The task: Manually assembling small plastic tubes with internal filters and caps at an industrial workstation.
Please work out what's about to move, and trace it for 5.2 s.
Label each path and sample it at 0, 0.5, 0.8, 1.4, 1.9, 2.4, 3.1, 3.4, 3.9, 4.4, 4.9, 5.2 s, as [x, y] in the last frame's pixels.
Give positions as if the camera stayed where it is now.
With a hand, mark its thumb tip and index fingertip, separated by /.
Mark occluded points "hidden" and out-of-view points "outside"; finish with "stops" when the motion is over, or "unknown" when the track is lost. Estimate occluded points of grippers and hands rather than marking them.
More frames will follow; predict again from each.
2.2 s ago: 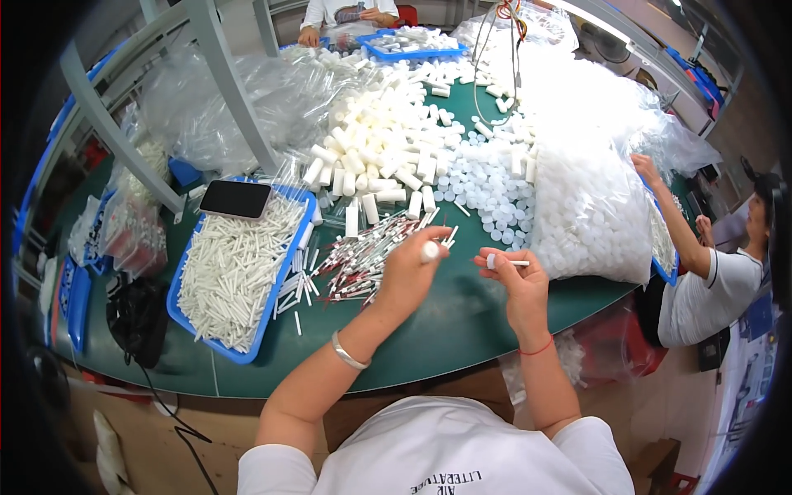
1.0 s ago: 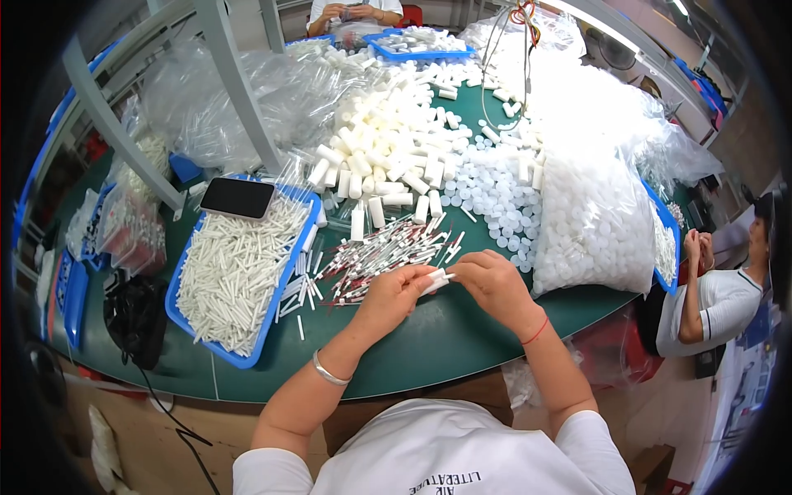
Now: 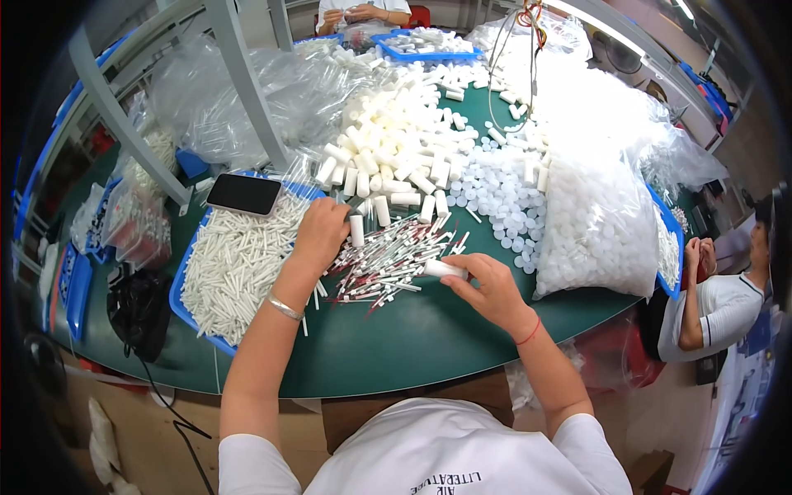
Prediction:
white cylindrical tube: [444, 270] [433, 260] [434, 290] [439, 300] [452, 327] [443, 330] [456, 335] [512, 376] hidden hidden hidden hidden
thin red and white stick: hidden hidden hidden hidden hidden hidden hidden hidden hidden hidden [409, 252] [422, 262]
left hand: [345, 227]/[348, 208] [411, 275]/[416, 253] [426, 291]/[423, 280] [441, 298]/[439, 311] [453, 297]/[456, 329] [441, 304]/[444, 335] [446, 295]/[467, 329] [486, 351]/[491, 362] [392, 319]/[393, 296] [351, 308]/[350, 300] [307, 319]/[305, 316] [341, 319]/[338, 311]
right hand: [446, 282]/[448, 262] [445, 269]/[445, 251] [448, 299]/[444, 282] [443, 321]/[441, 274] [459, 318]/[432, 299] [457, 304]/[423, 299] [451, 365]/[457, 307] [497, 396]/[524, 353] [524, 420]/[540, 411] [434, 294]/[436, 289] [404, 257]/[409, 250] [420, 264]/[420, 265]

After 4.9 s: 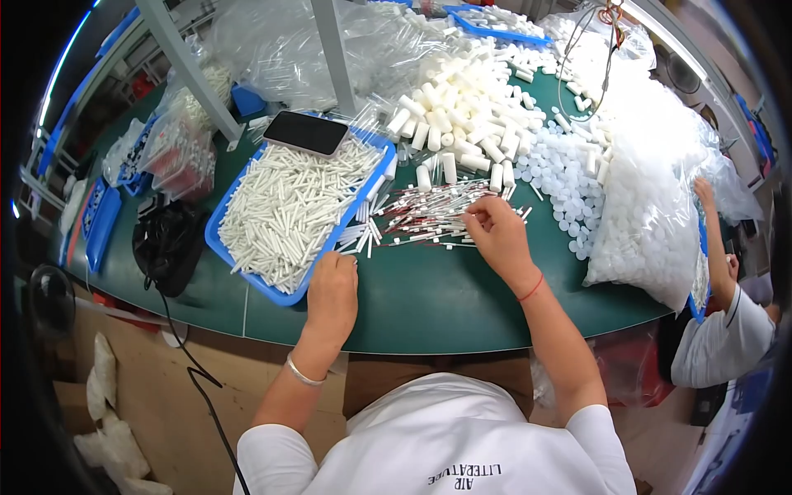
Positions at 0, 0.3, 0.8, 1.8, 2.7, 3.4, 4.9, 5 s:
thin red and white stick: [471, 215] [488, 225] [470, 274] [555, 284] [566, 260] [561, 272] [574, 255] [575, 247]
small white sleeve: hidden [400, 268] [458, 279] hidden hidden hidden hidden hidden
round translucent cap: hidden hidden hidden hidden hidden [534, 249] [557, 248] [559, 247]
left hand: [354, 269]/[351, 265] [392, 272]/[390, 264] [453, 285]/[456, 278] [552, 217]/[557, 206] [552, 221]/[555, 213] [533, 258]/[535, 239] [496, 184]/[487, 175] [492, 184]/[486, 173]
right hand: [465, 219]/[471, 214] [486, 227]/[485, 228] [483, 270]/[483, 267] [568, 268]/[568, 268] [569, 263]/[565, 257] [557, 271]/[562, 264] [565, 246]/[563, 248] [565, 243]/[563, 245]

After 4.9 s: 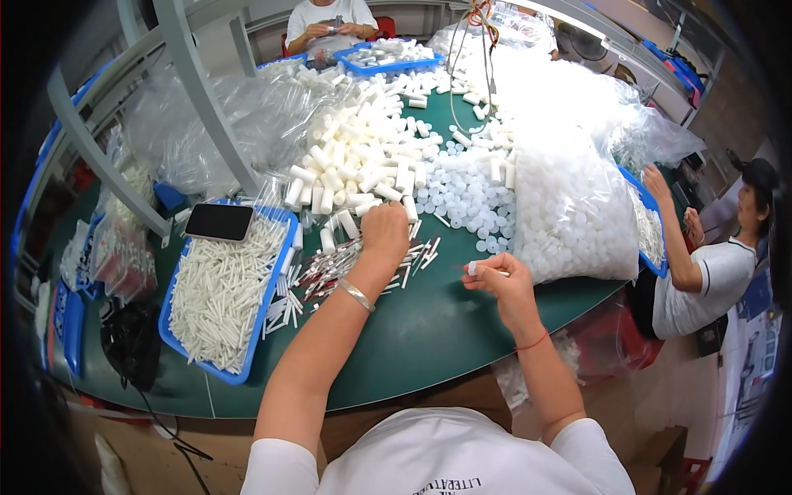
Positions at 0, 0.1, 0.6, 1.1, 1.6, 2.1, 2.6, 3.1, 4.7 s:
thin red and white stick: [493, 270] [492, 262] [441, 264] hidden hidden hidden hidden hidden hidden
round translucent cap: [473, 269] [475, 267] [445, 264] hidden hidden hidden hidden hidden hidden
white cylindrical tube: hidden [402, 211] [427, 273] [430, 288] [423, 280] [439, 258] [422, 302] [436, 300] [422, 334]
left hand: [405, 221]/[394, 215] [401, 223]/[393, 213] [434, 280]/[424, 274] [426, 282]/[426, 279] [362, 229]/[345, 221] [381, 247]/[382, 226] [425, 306]/[418, 296] [426, 294]/[431, 309] [420, 297]/[431, 331]
right hand: [480, 264]/[479, 266] [480, 261]/[480, 263] [444, 269]/[448, 264] [452, 283]/[448, 271] [429, 292]/[428, 273] [440, 273]/[441, 253] [438, 306]/[430, 289] [427, 311]/[420, 286] [424, 351]/[429, 302]

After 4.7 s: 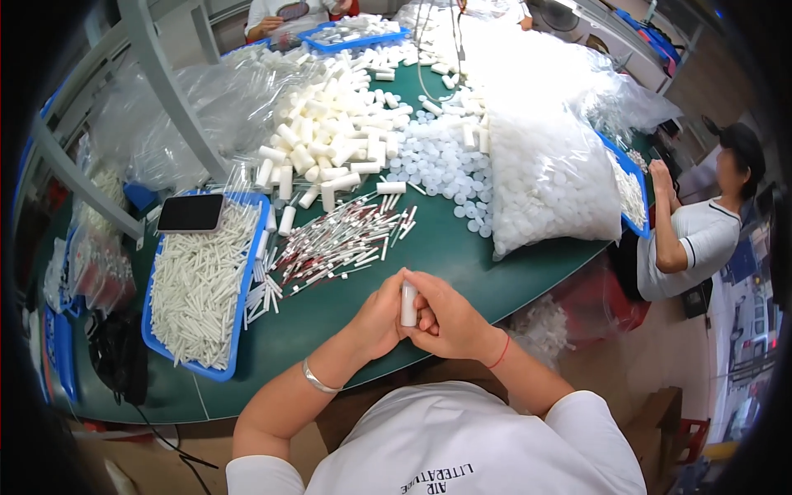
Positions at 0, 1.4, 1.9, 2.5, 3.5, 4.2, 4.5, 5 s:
handful of translucent caps: [453, 167] [442, 148] [444, 166] [424, 212] [415, 224] stops
thin red and white stick: hidden hidden hidden hidden hidden [357, 233] [424, 213] [431, 242]
left hand: [402, 267]/[417, 301] [429, 257]/[413, 224] [426, 250]/[405, 218] [422, 251]/[403, 218] [426, 279]/[423, 266] [426, 276]/[428, 256] [411, 258]/[408, 237] [394, 246]/[405, 232]
right hand: [412, 323]/[412, 270] [420, 135]/[437, 124] [430, 156]/[438, 150] [413, 213]/[419, 194] [393, 222]/[390, 221] [352, 243]/[352, 237] [424, 224]/[419, 216] [430, 248]/[427, 240]

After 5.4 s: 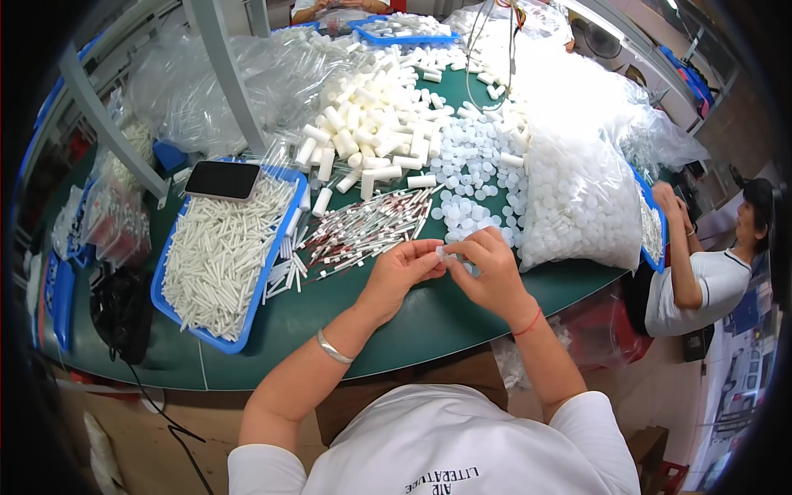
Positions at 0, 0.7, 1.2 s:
left hand: [433, 254]/[439, 242] [433, 252]/[438, 250] [421, 265]/[416, 237]

